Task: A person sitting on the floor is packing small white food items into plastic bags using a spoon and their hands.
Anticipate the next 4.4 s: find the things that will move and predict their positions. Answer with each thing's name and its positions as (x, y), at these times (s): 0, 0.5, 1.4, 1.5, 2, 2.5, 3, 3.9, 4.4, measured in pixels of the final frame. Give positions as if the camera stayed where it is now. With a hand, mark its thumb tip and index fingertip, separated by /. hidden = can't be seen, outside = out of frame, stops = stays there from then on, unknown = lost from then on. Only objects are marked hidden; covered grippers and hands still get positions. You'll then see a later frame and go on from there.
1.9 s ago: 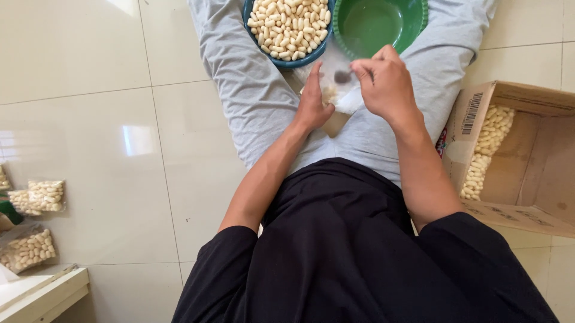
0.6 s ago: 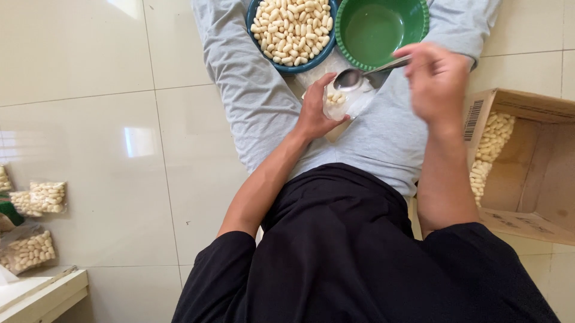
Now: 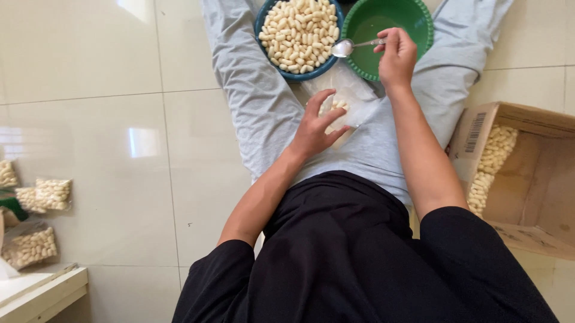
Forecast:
metal spoon: (359, 45) (351, 50) (342, 54) (340, 53) (345, 54) (370, 56) (383, 93) (333, 60) (331, 64)
left hand: (348, 127)/(344, 113) (340, 116)/(337, 115) (347, 138)/(346, 107) (344, 136)/(343, 104) (342, 128)/(331, 88) (341, 126)/(330, 86) (347, 126)/(329, 89) (340, 125)/(325, 95) (341, 124)/(325, 93)
right hand: (392, 30)/(377, 37) (374, 38)/(363, 44) (356, 51)/(352, 47) (354, 52)/(349, 49) (369, 55)/(360, 50) (408, 50)/(394, 47) (437, 80)/(410, 82) (354, 43)/(345, 49) (349, 61)/(345, 55)

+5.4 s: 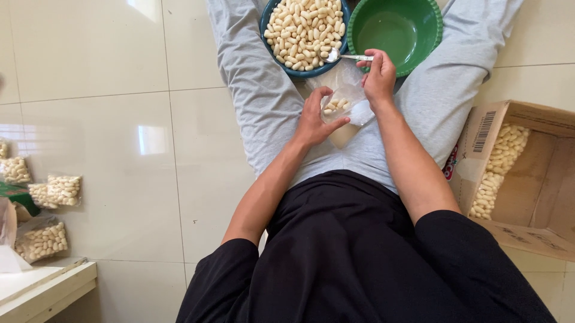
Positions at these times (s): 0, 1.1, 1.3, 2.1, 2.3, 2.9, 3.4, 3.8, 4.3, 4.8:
metal spoon: (349, 57) (390, 92) (384, 96) (352, 118) (354, 107) (379, 63) (337, 57) (332, 60) (338, 61) (358, 56)
left hand: (346, 121)/(331, 92) (355, 127)/(336, 84) (355, 125)/(335, 85) (355, 127)/(336, 87) (356, 129)/(336, 86) (348, 135)/(341, 87) (344, 129)/(339, 93) stops
right hand: (379, 53)/(366, 52) (449, 86)/(417, 84) (415, 105)/(395, 96) (357, 111)/(354, 113) (357, 102)/(358, 103) (441, 38)/(413, 46) (348, 38)/(344, 48) (352, 55)/(345, 52) (362, 60)/(351, 56) (387, 58)/(375, 53)

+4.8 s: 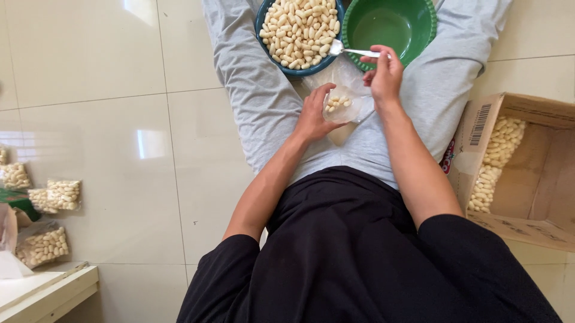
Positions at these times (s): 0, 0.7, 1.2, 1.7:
metal spoon: (356, 51) (387, 85) (380, 60) (330, 52)
right hand: (384, 52)/(372, 47) (439, 79)/(416, 79) (427, 48)/(409, 49) (345, 32)/(341, 39)

